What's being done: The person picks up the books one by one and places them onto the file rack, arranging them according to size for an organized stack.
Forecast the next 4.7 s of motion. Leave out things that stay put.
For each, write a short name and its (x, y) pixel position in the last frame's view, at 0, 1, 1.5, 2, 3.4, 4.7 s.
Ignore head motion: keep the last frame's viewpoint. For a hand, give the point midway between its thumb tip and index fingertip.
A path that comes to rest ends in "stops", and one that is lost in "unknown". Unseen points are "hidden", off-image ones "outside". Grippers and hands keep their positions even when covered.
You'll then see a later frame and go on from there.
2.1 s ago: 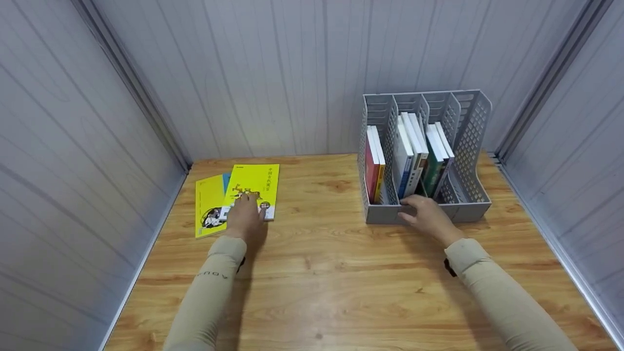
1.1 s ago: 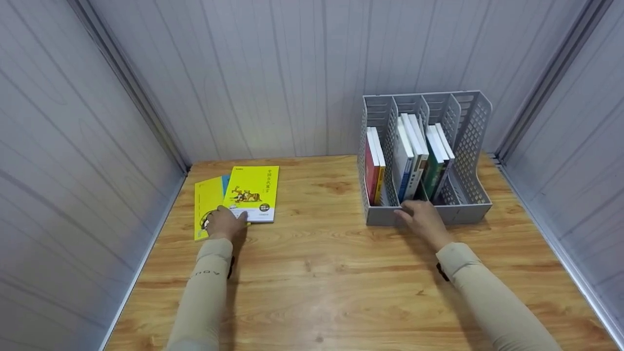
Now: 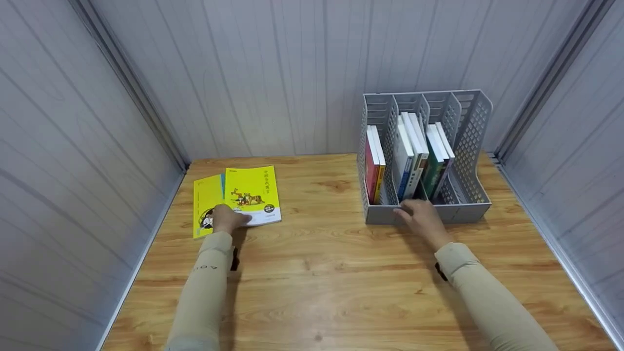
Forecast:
yellow book with tiger illustration and white band: (253, 194) (253, 196) (255, 191) (254, 177) (272, 151) (314, 150)
left hand: (239, 213) (233, 215) (238, 206) (238, 195) (254, 183) (284, 176)
right hand: (393, 209) (393, 209) (393, 209) (392, 208) (394, 205) (384, 178)

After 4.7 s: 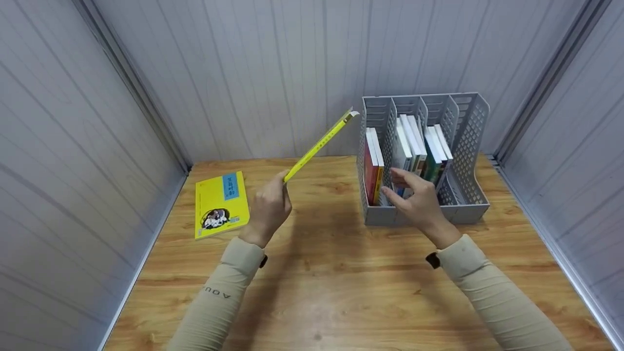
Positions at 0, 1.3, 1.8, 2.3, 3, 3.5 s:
yellow book with tiger illustration and white band: (314, 151) (366, 160) (375, 164) (380, 162) (407, 144) (444, 129)
left hand: (285, 177) (318, 185) (330, 189) (337, 191) (334, 187) (338, 192)
right hand: (383, 178) (371, 164) (383, 157) (390, 158) (424, 145) (451, 139)

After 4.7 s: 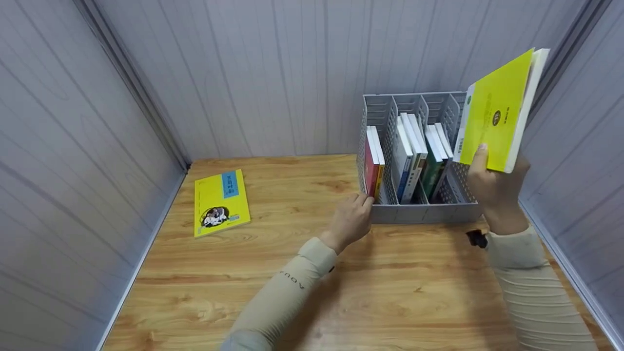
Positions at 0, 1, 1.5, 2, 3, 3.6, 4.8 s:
yellow book with tiger illustration and white band: (495, 117) (481, 139) (472, 146) (468, 148) (462, 151) stops
right hand: (488, 129) (479, 149) (469, 154) (464, 156) (459, 156) (459, 153) (463, 133)

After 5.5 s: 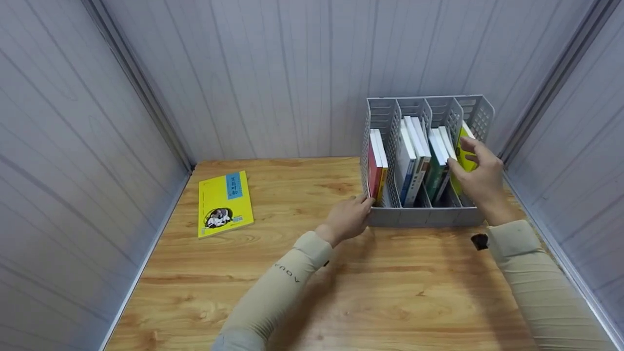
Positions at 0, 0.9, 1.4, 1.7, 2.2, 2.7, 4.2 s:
left hand: (368, 207) (322, 194) (284, 192) (265, 195) (233, 204) (213, 217) (214, 219)
right hand: (451, 147) (430, 167) (418, 180) (411, 189) (403, 199) (400, 204) (396, 208)

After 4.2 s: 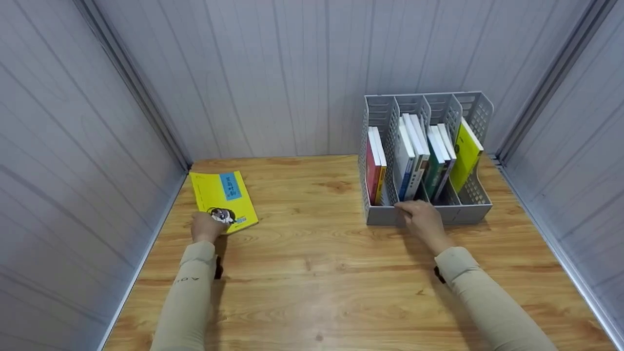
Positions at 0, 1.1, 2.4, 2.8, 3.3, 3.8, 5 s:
yellow book with blue title label: (223, 201) (231, 193) (263, 160) (274, 155) (299, 149) (330, 148) (379, 164)
left hand: (211, 219) (215, 205) (248, 186) (259, 182) (277, 181) (298, 182) (334, 190)
right hand: (395, 206) (395, 206) (395, 189) (396, 181) (392, 173) (385, 169) (380, 164)

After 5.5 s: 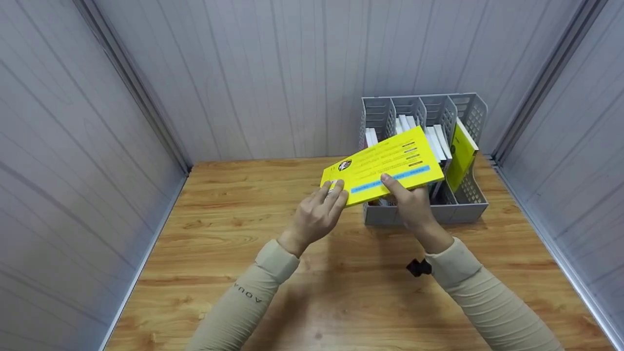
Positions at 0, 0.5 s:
yellow book with blue title label: (382, 168) (392, 159)

